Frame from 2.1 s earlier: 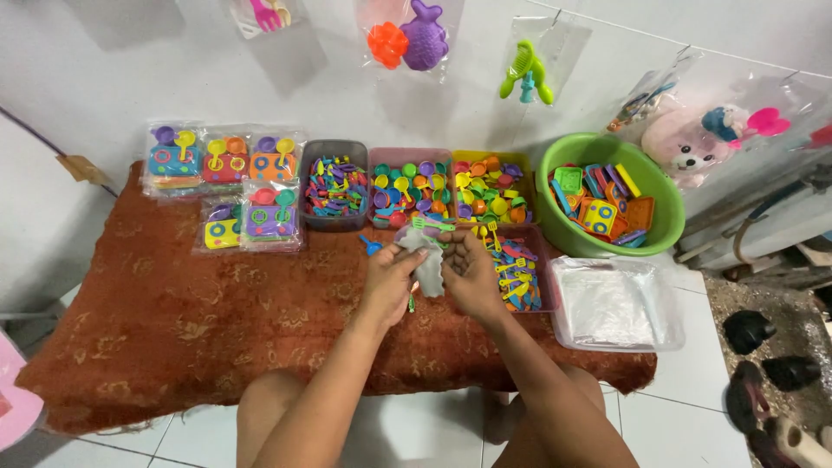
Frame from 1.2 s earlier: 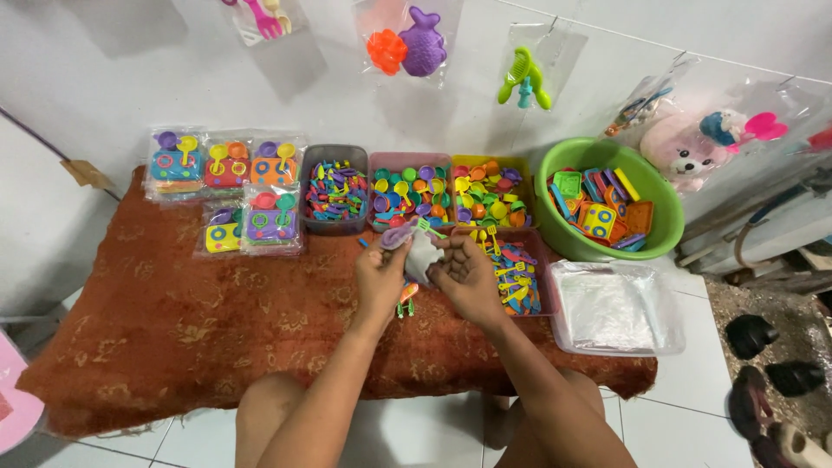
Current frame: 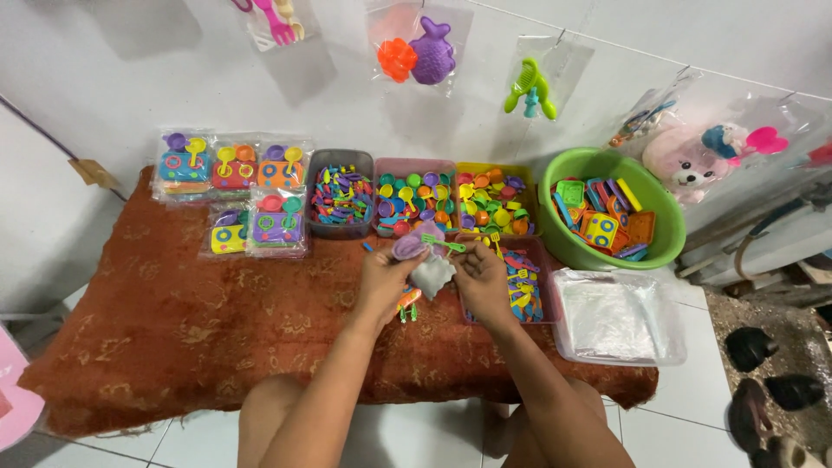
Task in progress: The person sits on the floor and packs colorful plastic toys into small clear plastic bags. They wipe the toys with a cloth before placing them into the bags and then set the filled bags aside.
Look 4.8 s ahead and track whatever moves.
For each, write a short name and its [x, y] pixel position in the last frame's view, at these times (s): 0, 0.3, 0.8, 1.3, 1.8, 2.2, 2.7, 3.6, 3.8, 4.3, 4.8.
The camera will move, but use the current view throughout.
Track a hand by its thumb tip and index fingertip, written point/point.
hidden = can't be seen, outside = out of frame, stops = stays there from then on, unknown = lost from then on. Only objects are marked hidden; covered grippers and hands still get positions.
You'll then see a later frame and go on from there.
purple and white wiping cloth: [426, 260] [424, 265] [425, 267] [429, 263] [430, 275] [430, 276] [430, 267] [427, 264] [420, 266] [426, 284] [431, 289]
green toy utensil set: [443, 243] [437, 247] [442, 242] [447, 261] [452, 280] [452, 280] [451, 276] [444, 243] [450, 237] [452, 267] [453, 282]
left hand: [433, 253]/[426, 248] [435, 255]/[425, 250] [435, 253]/[428, 249] [440, 256]/[432, 246] [441, 270]/[431, 252] [439, 267]/[431, 253] [431, 273]/[434, 240] [419, 247]/[428, 251] [388, 237]/[422, 244] [434, 251]/[428, 253] [444, 263]/[445, 256]
right hand: [451, 261]/[450, 250] [442, 267]/[444, 258] [450, 260]/[454, 252] [448, 260]/[448, 267] [453, 256]/[451, 268] [454, 255]/[451, 268] [461, 252]/[458, 259] [439, 258]/[442, 252] [435, 255]/[438, 248] [449, 264]/[438, 241] [450, 259]/[447, 245]

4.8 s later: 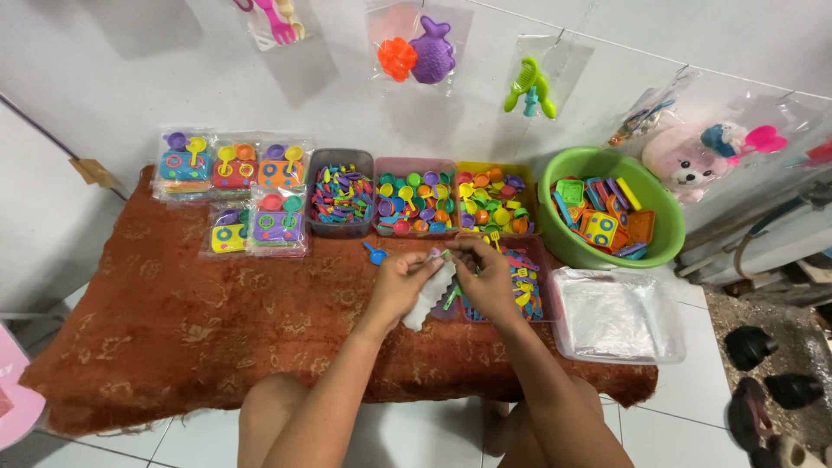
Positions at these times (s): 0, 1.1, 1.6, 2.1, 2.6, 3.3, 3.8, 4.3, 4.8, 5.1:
purple and white wiping cloth: [430, 287] [424, 274] [430, 276] [430, 276] [429, 276] [425, 269] [433, 273] [432, 276] stops
green toy utensil set: [452, 281] [447, 275] [448, 263] [454, 267] [453, 273] [449, 265] [455, 267] [452, 268] [450, 265] [444, 259]
left hand: [444, 262]/[445, 255] [425, 249]/[431, 264] [433, 262]/[431, 258] [446, 262]/[435, 256] [446, 260]/[433, 254] [427, 248]/[425, 246] [444, 270]/[434, 257] [441, 267]/[433, 260] [444, 261]/[431, 262] [428, 253]/[424, 273]

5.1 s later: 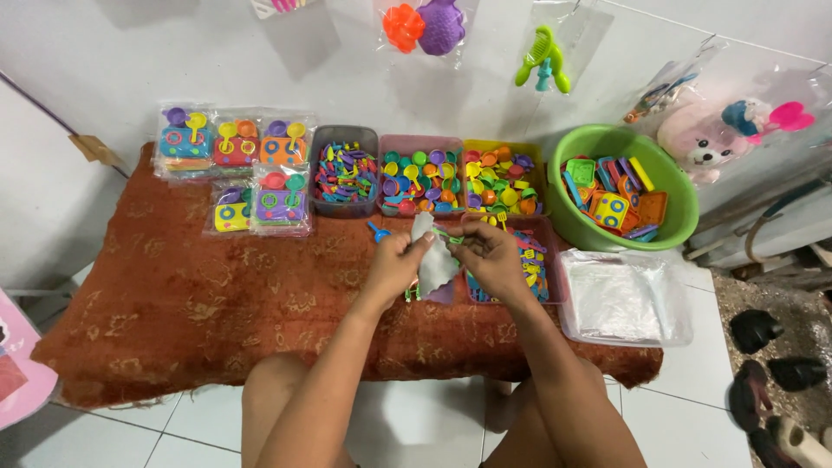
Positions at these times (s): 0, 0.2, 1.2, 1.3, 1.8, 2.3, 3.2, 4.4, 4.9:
purple and white wiping cloth: [433, 259] [427, 254] [362, 210] [357, 206] [399, 236] [389, 243] [362, 230] [324, 288] [324, 288]
green toy utensil set: [450, 241] [449, 247] [414, 282] [434, 298] stops
small clear plastic bag: hidden hidden hidden hidden hidden hidden [614, 298] [507, 262] [422, 240]
left hand: [433, 234]/[429, 255] [431, 230]/[425, 246] [296, 200]/[336, 189] [295, 204]/[335, 184] [360, 233]/[395, 219] [356, 222]/[387, 211] [285, 206]/[312, 182] [437, 274]/[424, 228] [419, 217]/[421, 212]
right hand: [450, 250]/[450, 231] [440, 255]/[444, 235] [419, 262]/[416, 251] [415, 241]/[417, 227] [408, 259]/[404, 250] [563, 227]/[564, 221] [579, 294]/[590, 296] [523, 258]/[522, 253] [425, 261]/[426, 265]

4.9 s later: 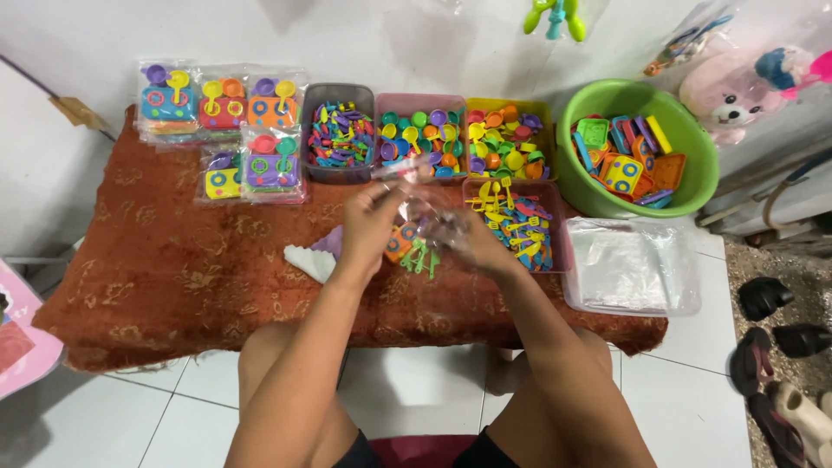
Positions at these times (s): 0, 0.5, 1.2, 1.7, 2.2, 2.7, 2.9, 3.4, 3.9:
orange toy stove: [399, 244] [393, 253] [408, 230] [448, 188] [470, 187] [451, 201] [460, 218] [473, 195] [479, 182]
small clear plastic bag: [419, 208] [395, 221] [404, 224] [416, 216] [434, 206] [425, 194] [424, 222] [422, 232] [430, 244]
left hand: [414, 183]/[416, 178] [394, 185]/[393, 176] [398, 191]/[393, 179] [420, 200]/[413, 184] [422, 207]/[428, 186] [453, 225]/[446, 179] [445, 208]/[400, 154] [437, 217]/[435, 209] [441, 224]/[439, 217]
right hand: [422, 230]/[423, 234] [389, 248]/[397, 242] [400, 256]/[392, 228] [457, 172]/[443, 168] [484, 158]/[473, 169] [451, 176]/[441, 183] [456, 192]/[460, 213] [481, 176]/[468, 176] [490, 179]/[484, 159]

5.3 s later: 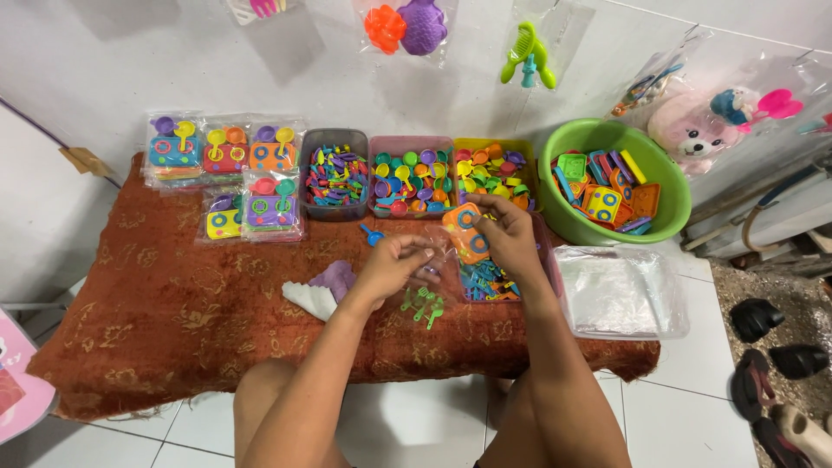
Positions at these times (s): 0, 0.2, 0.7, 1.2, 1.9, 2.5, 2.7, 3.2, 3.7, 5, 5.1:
orange toy stove: [467, 233] [468, 233] [462, 239] [461, 238] [459, 242] [459, 239] [461, 240] [458, 245] [449, 233] [434, 241] [429, 242]
small clear plastic bag: [429, 273] [429, 271] [428, 275] [430, 276] [432, 276] [432, 275] [432, 276] [431, 278] [435, 263] [431, 246] [429, 247]
left hand: [433, 253]/[437, 246] [430, 253]/[433, 237] [436, 252]/[441, 245] [435, 251]/[437, 248] [436, 251]/[439, 254] [437, 255]/[439, 253] [435, 254]/[435, 253] [441, 258]/[441, 252] [434, 241]/[434, 236] [422, 228]/[427, 212] [420, 228]/[422, 212]
right hand: [477, 215]/[468, 193] [477, 217]/[469, 195] [469, 224]/[460, 206] [468, 222]/[460, 202] [468, 227]/[458, 209] [465, 225]/[459, 205] [467, 223]/[460, 206] [462, 229]/[455, 212] [445, 241]/[447, 213] [440, 229]/[435, 218] [440, 228]/[439, 225]

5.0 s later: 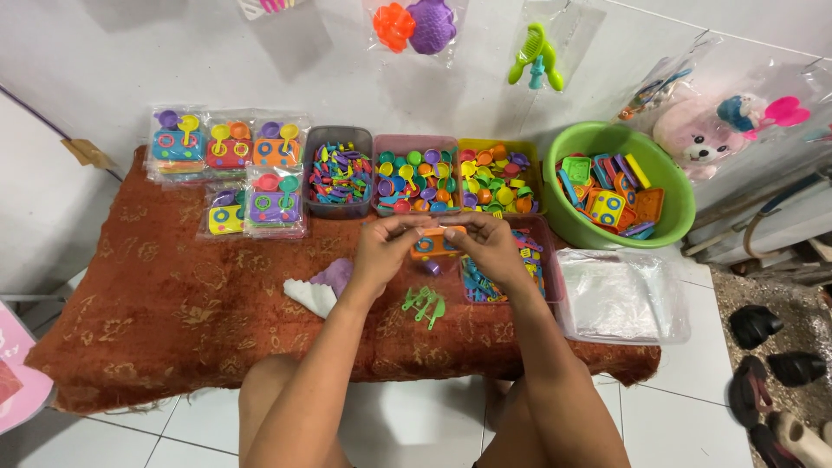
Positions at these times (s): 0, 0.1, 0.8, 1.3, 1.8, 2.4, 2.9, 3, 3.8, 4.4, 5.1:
orange toy stove: [438, 242] [434, 243] [437, 240] [459, 236] [444, 258] [436, 240] [432, 231] [427, 230] [408, 233] [412, 226] [401, 221]
small clear plastic bag: [435, 247] [434, 248] [437, 249] [457, 224] [448, 222] [423, 197] [422, 173] [416, 166] [403, 172] [377, 167] [351, 185]
left hand: [426, 228]/[432, 212] [425, 229]/[427, 213] [448, 250]/[442, 233] [449, 275]/[447, 256] [435, 282]/[433, 254] [428, 239]/[426, 223] [417, 213]/[418, 196] [408, 210]/[413, 203] [399, 207]/[389, 196] [398, 208]/[397, 200] [401, 220]/[398, 199]
right hand: [445, 230]/[439, 219] [445, 229]/[444, 226] [449, 226]/[455, 232] [470, 194]/[466, 202] [466, 188]/[471, 196] [461, 219]/[464, 191] [441, 231]/[441, 225] [440, 235]/[438, 222] [433, 251]/[428, 228] [439, 241]/[434, 219] [404, 268]/[413, 208]

